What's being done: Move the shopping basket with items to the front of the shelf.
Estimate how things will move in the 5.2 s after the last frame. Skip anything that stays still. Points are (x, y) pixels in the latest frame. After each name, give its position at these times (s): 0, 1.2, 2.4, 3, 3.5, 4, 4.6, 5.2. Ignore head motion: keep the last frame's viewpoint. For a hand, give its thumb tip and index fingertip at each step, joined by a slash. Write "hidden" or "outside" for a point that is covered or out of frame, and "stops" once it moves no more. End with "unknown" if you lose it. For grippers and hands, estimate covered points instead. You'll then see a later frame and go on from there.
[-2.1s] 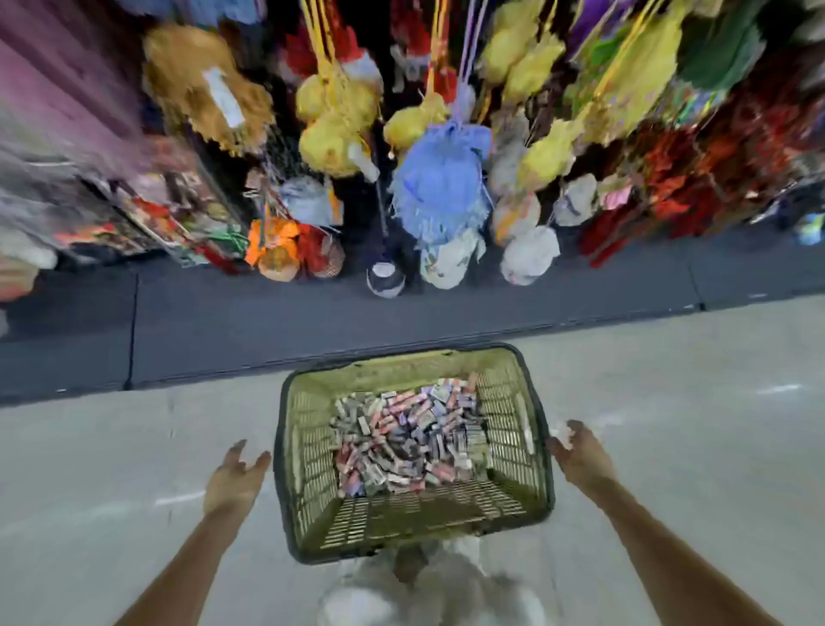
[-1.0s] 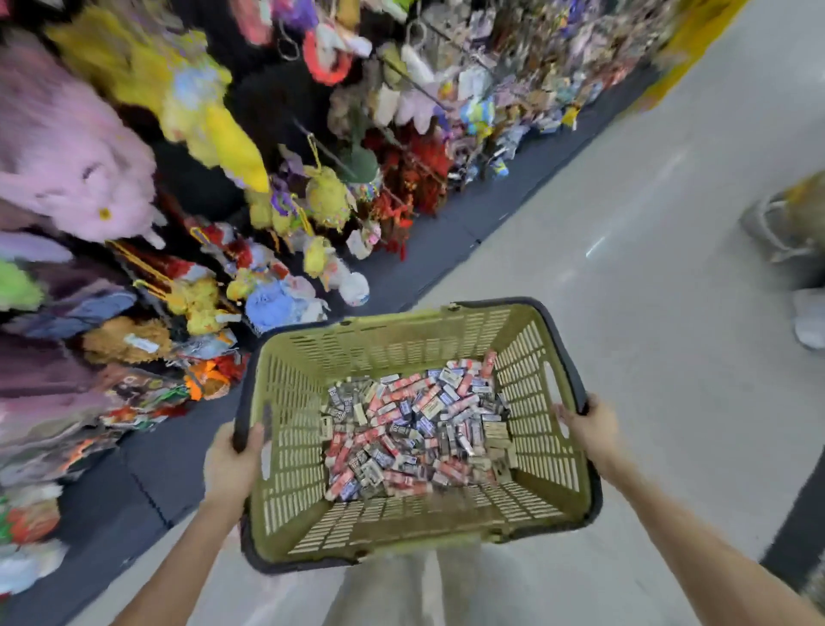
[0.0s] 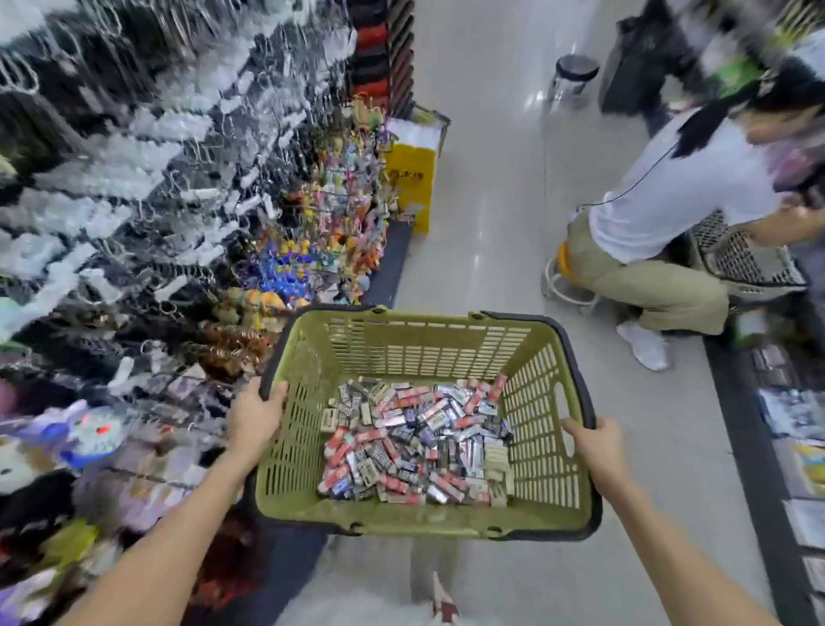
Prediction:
olive green shopping basket: (425, 423) (498, 98) outside outside outside outside (656, 16) (637, 53)
left hand: (283, 380)/(276, 388) (430, 74)/(428, 79) outside outside outside outside outside (652, 23)/(643, 24)
right hand: (561, 420)/(564, 424) (568, 102)/(570, 103) outside outside outside outside (672, 19)/(671, 14) (649, 57)/(648, 54)

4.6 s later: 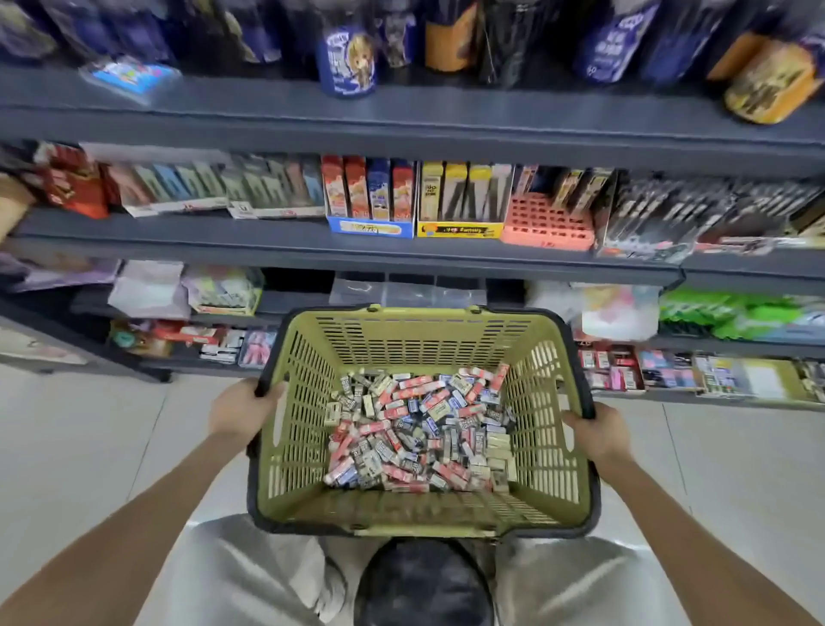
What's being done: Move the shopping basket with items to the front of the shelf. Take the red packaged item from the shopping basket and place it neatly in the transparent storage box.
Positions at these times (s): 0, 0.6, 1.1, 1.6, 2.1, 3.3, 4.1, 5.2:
olive green shopping basket: (423, 423) (404, 431) (401, 438) (420, 430) stops
bunch of red erasers: hidden hidden hidden hidden hidden (369, 394) (390, 406) (413, 418)
left hand: (284, 380)/(269, 407) (307, 384)/(288, 406) (326, 363)/(320, 333) (339, 368)/(333, 334) (343, 370)/(336, 337) (389, 378)/(381, 381) (408, 394)/(402, 397) (427, 404)/(419, 399)
right hand: (563, 414)/(573, 426) (506, 429)/(524, 442) (450, 397)/(459, 386) (428, 404)/(429, 387) (425, 401)/(407, 390) (405, 421)/(402, 396) (403, 406)/(404, 402) (458, 418)/(460, 406)

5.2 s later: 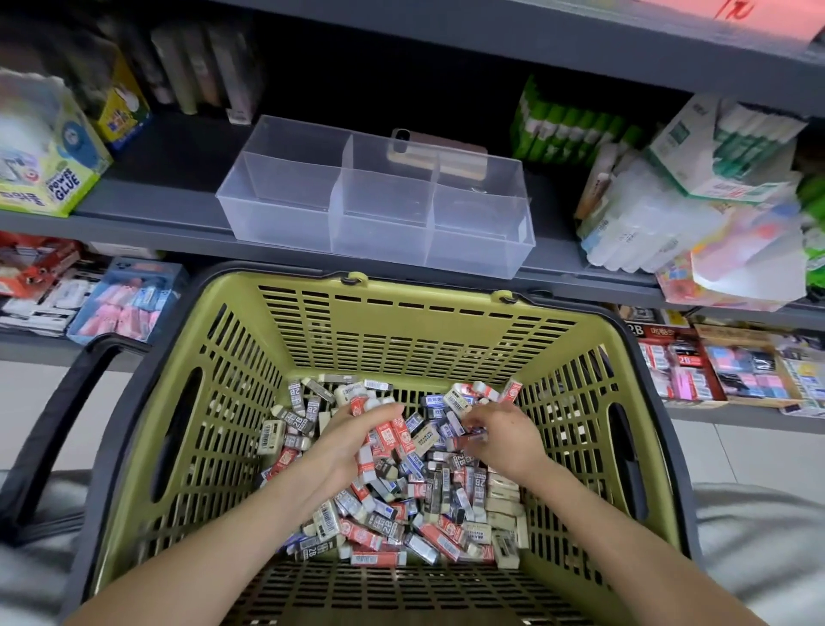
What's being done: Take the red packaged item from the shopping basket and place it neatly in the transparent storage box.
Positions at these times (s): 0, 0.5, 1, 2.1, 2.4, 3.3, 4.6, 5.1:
bunch of red erasers: (382, 436) (331, 285) (203, 185) (283, 185) (279, 185) (249, 180) (244, 183) (212, 180)
red and white eraser: hidden (454, 288) (492, 230) (388, 215) (386, 221) (373, 207) stops
red and white eraser: hidden hidden hidden hidden hidden hidden (317, 145) (302, 214)
left hand: (411, 409)/(393, 404) (382, 284)/(353, 250) (244, 168)/(224, 167) (307, 148)/(297, 149) (298, 152)/(295, 150) (260, 128)/(265, 140) (206, 102)/(259, 145) (160, 109)/(213, 140)
right hand: (460, 439)/(461, 418) (449, 299)/(452, 288) (486, 221)/(493, 234) (395, 194)/(398, 202) (378, 201)/(400, 206) (394, 148)/(431, 195) (312, 144)/(335, 180) (286, 196)/(313, 206)

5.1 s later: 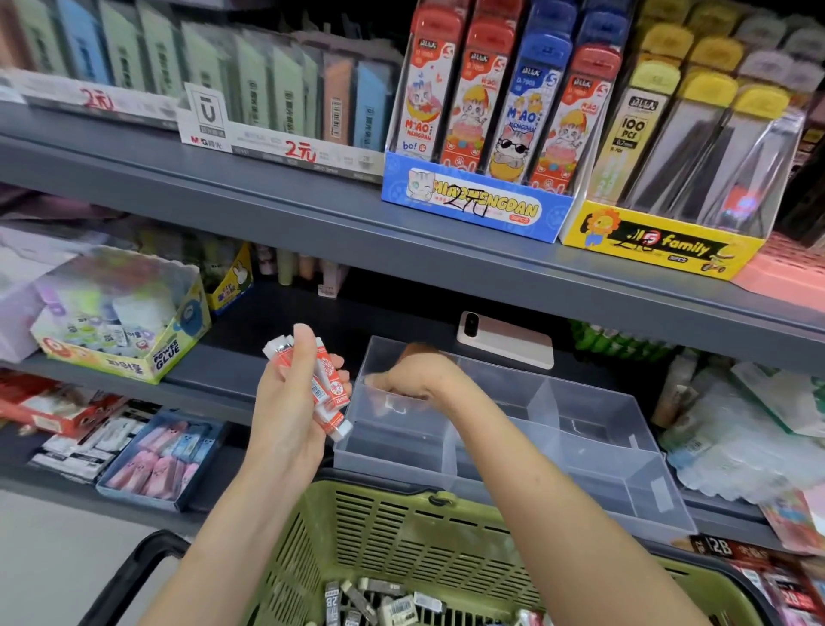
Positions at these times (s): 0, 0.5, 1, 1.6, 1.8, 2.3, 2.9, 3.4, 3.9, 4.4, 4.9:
bunch of red erasers: (320, 382) (327, 385) (352, 396) (388, 413) (389, 411) (401, 431) (372, 412) hidden hidden hidden hidden
red and white eraser: hidden hidden (456, 378) (481, 413) stops
red and white eraser: hidden hidden hidden hidden hidden (431, 395) (494, 404) (495, 414) stops
red and white eraser: hidden hidden hidden hidden hidden hidden hidden (416, 393) (508, 378) (509, 413) (510, 415)
red and white eraser: hidden hidden hidden hidden hidden hidden hidden (379, 456) (400, 448) (439, 436) (449, 424)
left hand: (297, 326)/(324, 339) (304, 330)/(335, 345) (347, 344)/(372, 361) (388, 363)/(413, 375) (379, 354)/(419, 365) (397, 361)/(440, 359) (360, 354)/(391, 366) (401, 370)/(428, 362) (424, 398)/(434, 367) (467, 426)/(437, 379) (455, 415)/(439, 396)
right hand: (368, 378)/(388, 385) (365, 357)/(367, 378) (460, 382)/(457, 392) (487, 402)/(489, 408) (499, 376)/(488, 388) (437, 407)/(429, 417) (498, 401)/(522, 401) (501, 391)/(519, 402) (519, 396)/(521, 410) (513, 401)/(534, 399) (463, 458)/(471, 450)

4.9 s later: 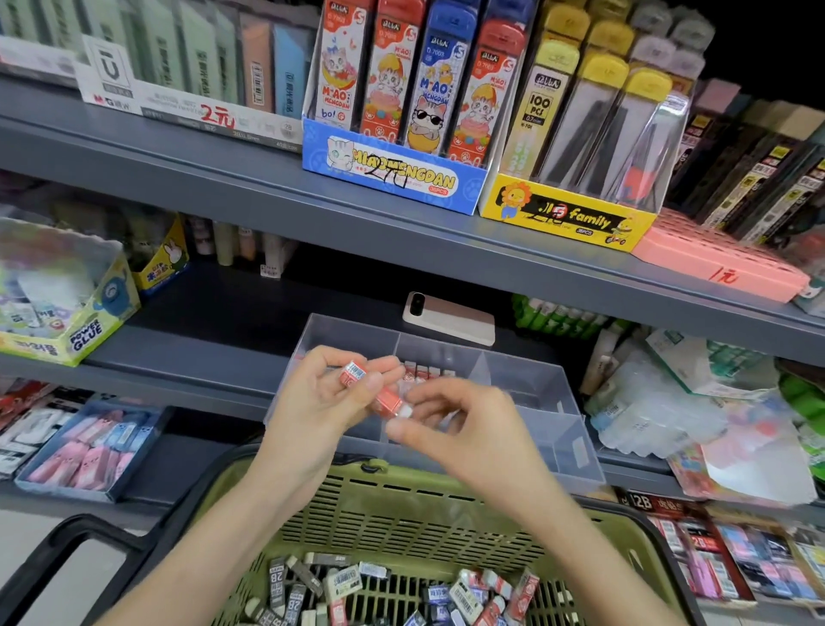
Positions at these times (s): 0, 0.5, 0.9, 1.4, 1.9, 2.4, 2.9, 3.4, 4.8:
red and white eraser: (376, 391) (476, 367) (466, 389) stops
bunch of red erasers: hidden hidden hidden hidden hidden hidden (469, 596) (444, 583) (406, 595)
left hand: (379, 381)/(369, 366) (437, 416)/(432, 371) (434, 421)/(428, 388) (423, 421)/(422, 394) (359, 508)/(359, 504) (405, 592)/(410, 577) (484, 621)/(466, 575) (447, 584)/(453, 581) (434, 570)/(431, 574)
right hand: (383, 420)/(393, 413) (491, 345)/(508, 339) (455, 357)/(466, 362) (474, 371)/(470, 366) (429, 557)/(430, 561) (480, 611)/(503, 588) (523, 616)/(511, 589) (529, 590)/(520, 582) (485, 597)/(489, 576)

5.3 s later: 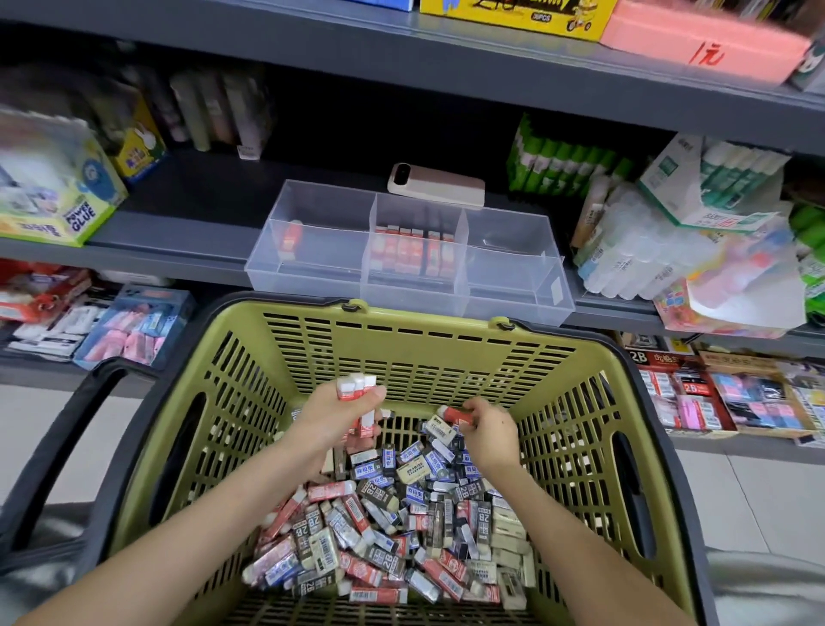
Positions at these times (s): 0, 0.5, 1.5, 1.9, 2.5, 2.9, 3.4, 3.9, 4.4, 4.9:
bunch of red erasers: (358, 401) (316, 348) (220, 238) (220, 225) (242, 199) (273, 199) hidden hidden hidden hidden
red and white eraser: (455, 417) (362, 360) (317, 245) (307, 238) (307, 238) (307, 238) (307, 238) (307, 238) (307, 238) hidden
red and white eraser: hidden hidden hidden hidden (418, 204) (384, 232) (373, 232) hidden hidden hidden
red and white eraser: hidden hidden hidden hidden hidden hidden (316, 197) (333, 209) (331, 248) hidden
red and white eraser: hidden hidden hidden hidden hidden hidden (281, 206) (222, 203) (243, 200) (258, 198)
left hand: (387, 391)/(383, 394) (365, 343)/(362, 353) (225, 215)/(230, 223) (250, 213)/(243, 201) (274, 181)/(264, 176) (298, 192)/(285, 171) (325, 175)/(328, 195) (213, 182)/(234, 172) (244, 185)/(240, 164) (271, 194)/(259, 160)
right hand: (467, 423)/(463, 410) (352, 374)/(358, 349) (319, 223)/(323, 226) (274, 188)/(261, 188) (434, 181)/(429, 180) (386, 221)/(388, 211) (340, 169)/(331, 173) (338, 186)/(339, 182) (339, 230)/(341, 227) (263, 177)/(257, 189)

